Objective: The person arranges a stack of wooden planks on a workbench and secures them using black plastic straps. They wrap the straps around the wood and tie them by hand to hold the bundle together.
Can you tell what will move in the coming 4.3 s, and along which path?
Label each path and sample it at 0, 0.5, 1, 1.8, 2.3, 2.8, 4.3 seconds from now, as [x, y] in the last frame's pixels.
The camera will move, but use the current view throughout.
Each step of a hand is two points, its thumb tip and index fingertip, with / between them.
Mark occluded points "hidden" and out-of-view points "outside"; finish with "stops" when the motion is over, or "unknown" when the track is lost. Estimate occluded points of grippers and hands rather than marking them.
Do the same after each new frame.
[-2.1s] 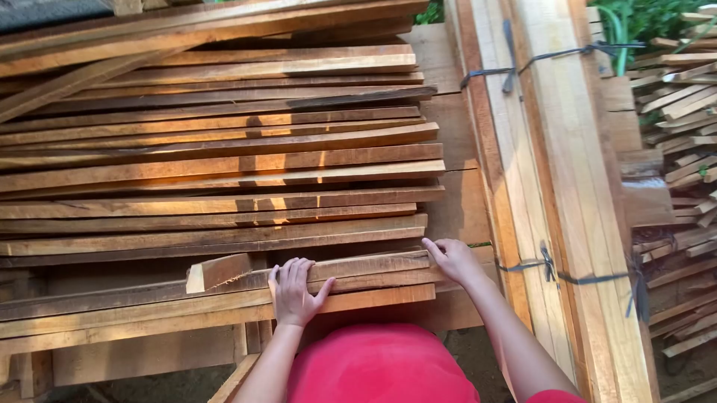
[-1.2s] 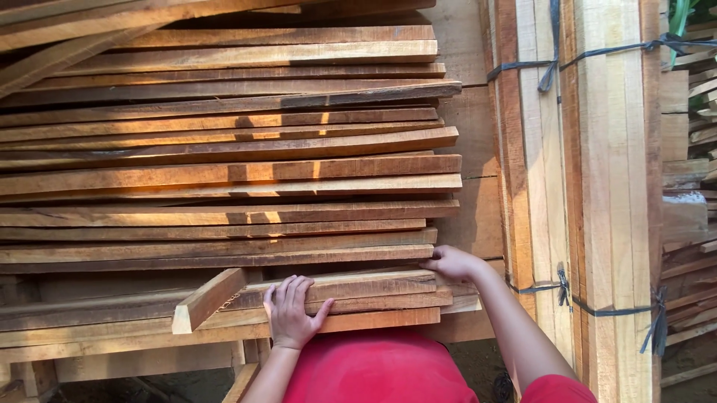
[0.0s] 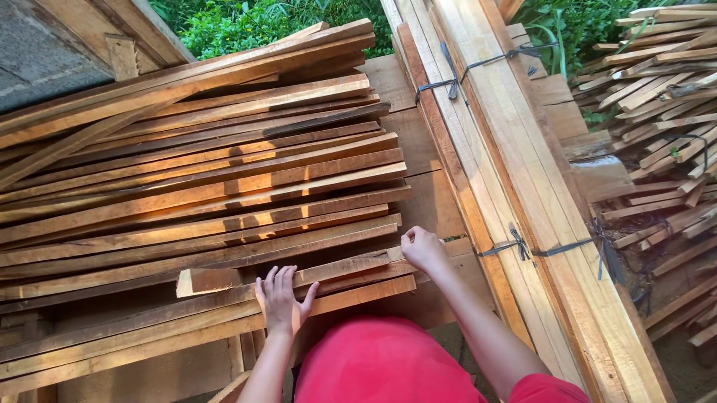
small stack of long wooden planks: [211, 313] [215, 311] [214, 312] [216, 313] [211, 314] [202, 317] [189, 318]
right hand: [405, 238]/[409, 241] [402, 242]/[403, 248] [439, 246]/[446, 251] [393, 266]/[400, 258] [412, 259]/[407, 255] [394, 262]/[383, 262] [385, 263]/[382, 259]

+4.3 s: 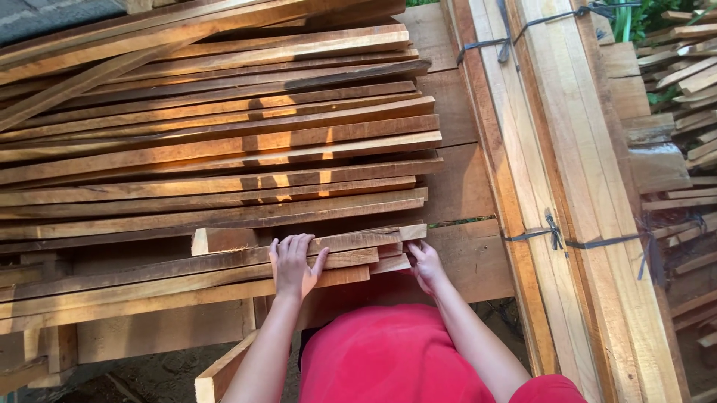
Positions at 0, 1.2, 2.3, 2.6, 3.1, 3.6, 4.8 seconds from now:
small stack of long wooden planks: [211, 281] [221, 279] stops
left hand: [328, 251]/[314, 236] [345, 250]/[332, 234] [345, 250]/[332, 232] [347, 249]/[333, 234] [348, 253]/[334, 236] stops
right hand: [410, 242]/[406, 237] [429, 206]/[411, 217] [418, 247]/[412, 259] [437, 244]/[439, 250] [409, 270]/[406, 261] [416, 256]/[434, 235] [428, 213]/[422, 228]

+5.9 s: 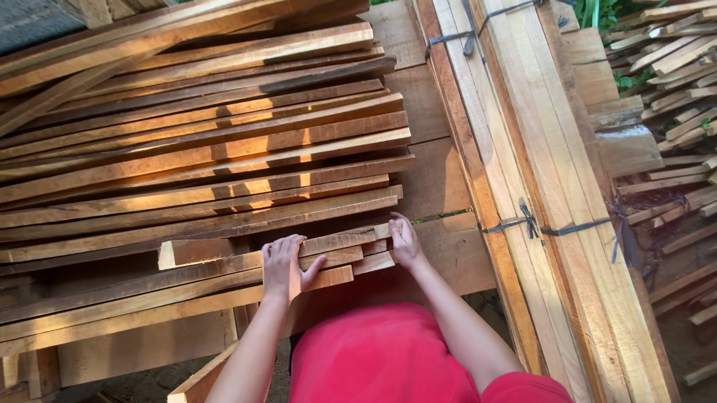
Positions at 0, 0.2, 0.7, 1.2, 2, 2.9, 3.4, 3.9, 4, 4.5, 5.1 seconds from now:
small stack of long wooden planks: [199, 288] [196, 288] [198, 289] [197, 290] [197, 287] [199, 286] [194, 287] [185, 288] [185, 287] [202, 285] [195, 288]
left hand: [325, 258]/[306, 238] [324, 256]/[306, 237] [325, 257]/[306, 237] [326, 262]/[307, 236] [325, 259]/[308, 235] [330, 269]/[310, 233] [331, 291]/[310, 236] stops
right hand: [392, 222]/[389, 224] [390, 219]/[387, 224] [383, 257]/[394, 245] [368, 273]/[384, 236] [370, 268]/[391, 248] [372, 264]/[388, 237] [381, 266]/[382, 232] [387, 265]/[388, 234] [389, 264]/[389, 234] [389, 266]/[394, 258] [394, 249]/[396, 234]

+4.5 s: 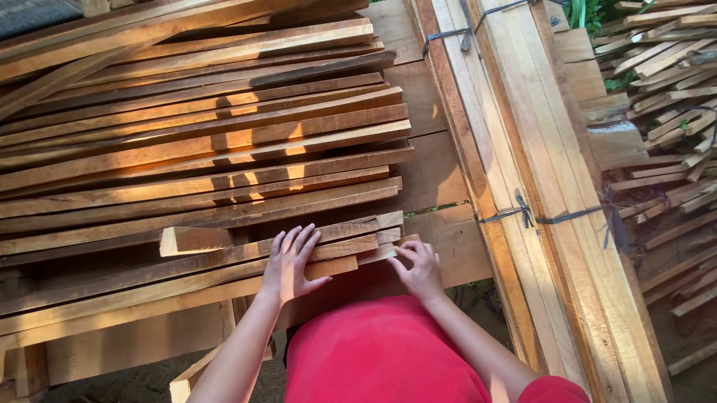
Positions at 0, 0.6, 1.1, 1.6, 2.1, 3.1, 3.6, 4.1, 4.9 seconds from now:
right hand: [389, 261]/[395, 252] [395, 244]/[396, 228] [397, 242]/[400, 227] [421, 194]/[401, 201] [418, 188]/[392, 203] [368, 264]/[385, 249] [371, 271]/[384, 248] [395, 265]/[404, 245] [409, 204]/[390, 205]

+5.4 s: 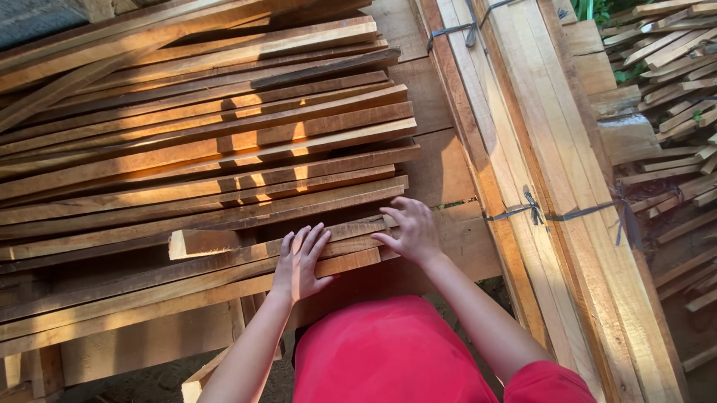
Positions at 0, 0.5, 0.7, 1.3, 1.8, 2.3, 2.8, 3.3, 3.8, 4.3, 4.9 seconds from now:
right hand: [373, 235]/[380, 209] [400, 231]/[399, 213] [400, 229]/[399, 213] [385, 249]/[398, 233] [379, 247]/[393, 233] [384, 248]/[388, 229] [408, 243]/[410, 226] [426, 190]/[404, 191] [402, 207]/[412, 188] [365, 264]/[361, 249] [402, 260]/[403, 240]

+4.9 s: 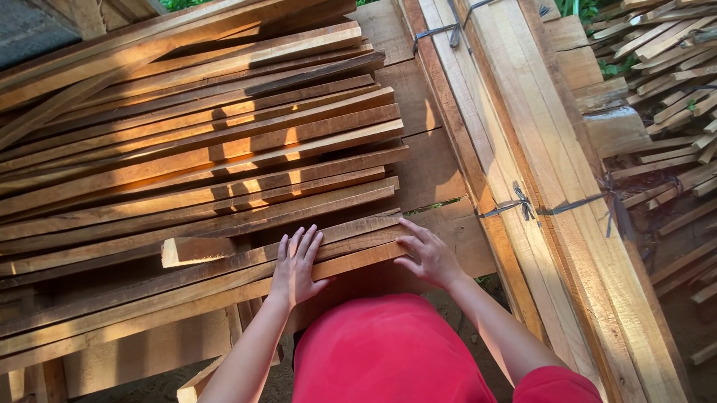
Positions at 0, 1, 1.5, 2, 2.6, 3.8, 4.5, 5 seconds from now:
small stack of long wooden planks: [202, 289] [203, 290] [202, 289] [204, 286] [205, 286] [146, 302] [145, 303] [107, 314]
left hand: [327, 283]/[321, 235] [330, 284]/[324, 234] [329, 285]/[324, 234] [328, 284]/[324, 233] [329, 283]/[323, 234] [232, 296]/[224, 265] [228, 298]/[218, 267] [147, 337]/[149, 335]
right hand: [396, 261]/[396, 241] [410, 203]/[397, 208] [404, 189]/[393, 195] [427, 187]/[399, 196] [405, 194]/[396, 200] [262, 293]/[271, 259] [257, 291]/[274, 257] [139, 335]/[164, 299]

